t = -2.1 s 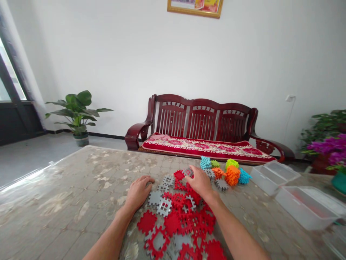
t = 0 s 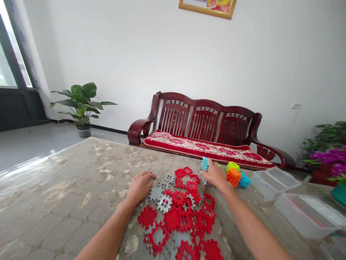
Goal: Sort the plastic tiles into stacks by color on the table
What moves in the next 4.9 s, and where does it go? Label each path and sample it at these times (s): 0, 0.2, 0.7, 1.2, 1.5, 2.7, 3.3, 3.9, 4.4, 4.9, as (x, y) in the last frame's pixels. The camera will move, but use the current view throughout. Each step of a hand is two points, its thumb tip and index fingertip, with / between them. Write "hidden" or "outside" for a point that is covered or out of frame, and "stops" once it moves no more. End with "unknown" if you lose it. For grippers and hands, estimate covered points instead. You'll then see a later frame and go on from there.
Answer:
gray perforated tile: (169, 179) (169, 179) (169, 179) (169, 179) (168, 177) (186, 183) (209, 172) stops
right hand: (202, 171)/(208, 159) (204, 173)/(206, 160) (203, 175)/(206, 162) (175, 182)/(170, 173) (172, 181)/(167, 171) (188, 189)/(190, 174) (211, 174)/(214, 162) (208, 174)/(215, 162) (207, 174)/(214, 163) (193, 185)/(188, 175)

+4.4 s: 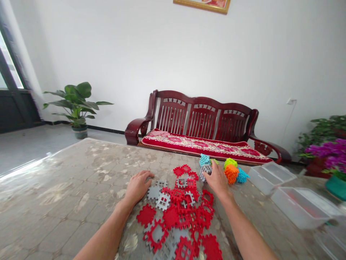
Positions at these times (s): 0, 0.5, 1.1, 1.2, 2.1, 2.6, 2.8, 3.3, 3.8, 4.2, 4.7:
gray window tile: (181, 183) (181, 183) (185, 179) (191, 180) (195, 183) (208, 168) stops
right hand: (205, 171)/(212, 160) (191, 182)/(186, 173) (189, 185)/(184, 169) (194, 187)/(188, 170) (195, 186)/(197, 173) (208, 169)/(210, 157) (208, 169)/(209, 159) (193, 181)/(189, 174) (190, 180)/(183, 172) (188, 183)/(181, 175) (190, 178)/(182, 174)

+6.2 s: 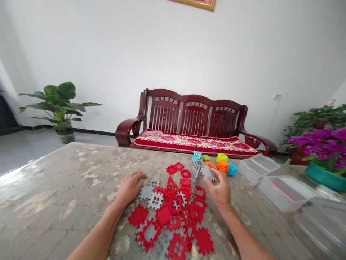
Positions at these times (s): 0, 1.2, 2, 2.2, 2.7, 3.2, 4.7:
solid gray tile: (208, 173) (213, 173) (180, 185) stops
gray lattice tile: hidden hidden (202, 168) (201, 166) (200, 165) (206, 164) (213, 174)
right hand: (205, 177)/(210, 170) (212, 176)/(218, 171) (200, 170)/(206, 163) (198, 168)/(205, 162) (198, 168)/(203, 163) (206, 168)/(210, 163) (209, 175)/(217, 169)

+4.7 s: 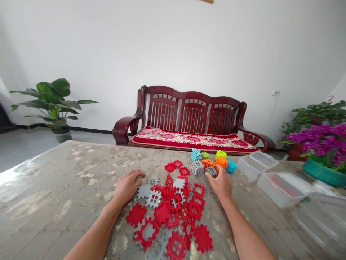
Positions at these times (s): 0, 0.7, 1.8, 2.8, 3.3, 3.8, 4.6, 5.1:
solid gray tile: (179, 183) (179, 183) (179, 183) (179, 183) (184, 181) (185, 181) (198, 164) (197, 164)
right hand: (208, 172)/(216, 166) (205, 170)/(211, 162) (217, 172)/(223, 166) (183, 187)/(181, 175) (188, 186)/(186, 170) (186, 184)/(189, 172) (198, 167)/(203, 156) (197, 167)/(200, 155)

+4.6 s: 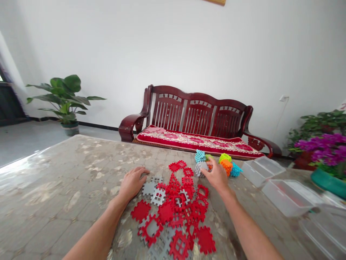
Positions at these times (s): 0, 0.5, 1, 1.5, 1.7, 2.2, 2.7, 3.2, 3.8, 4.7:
solid gray tile: (149, 188) (149, 188) (149, 188) (148, 189) (148, 188) (165, 171) (202, 165) stops
left hand: (144, 177)/(149, 173) (144, 176)/(149, 173) (144, 177)/(149, 174) (141, 171)/(146, 167) (141, 171)/(145, 165) (143, 171)/(146, 167) (143, 172)/(148, 170) stops
right hand: (203, 169)/(208, 158) (202, 168)/(205, 157) (189, 175)/(187, 170) (147, 197)/(149, 180) (149, 194)/(148, 181) (167, 177)/(167, 159) (204, 169)/(201, 155) (206, 171)/(198, 156) (196, 171)/(191, 155) (158, 199)/(156, 184)

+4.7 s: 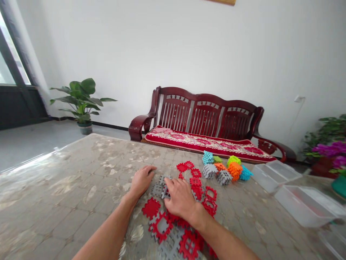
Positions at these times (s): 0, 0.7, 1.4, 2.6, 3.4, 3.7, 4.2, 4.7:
gray window tile: (167, 192) (211, 165) (208, 167) (208, 167) (210, 168) stops
gray lattice tile: (164, 181) (164, 181) (164, 181) (164, 181) (163, 179) (165, 176) (166, 171) (180, 171)
left hand: (152, 172)/(156, 169) (152, 172)/(156, 171) (152, 173)/(156, 171) (152, 173)/(156, 171) (161, 183)/(162, 175) (162, 182)/(166, 172) (164, 178)/(167, 169) (184, 174)/(182, 160)
right hand: (167, 198)/(164, 183) (215, 169)/(207, 156) (214, 175)/(203, 157) (200, 170)/(203, 160) (198, 185)/(193, 181) (199, 184)/(193, 182) (200, 184)/(193, 182) (197, 188)/(194, 173)

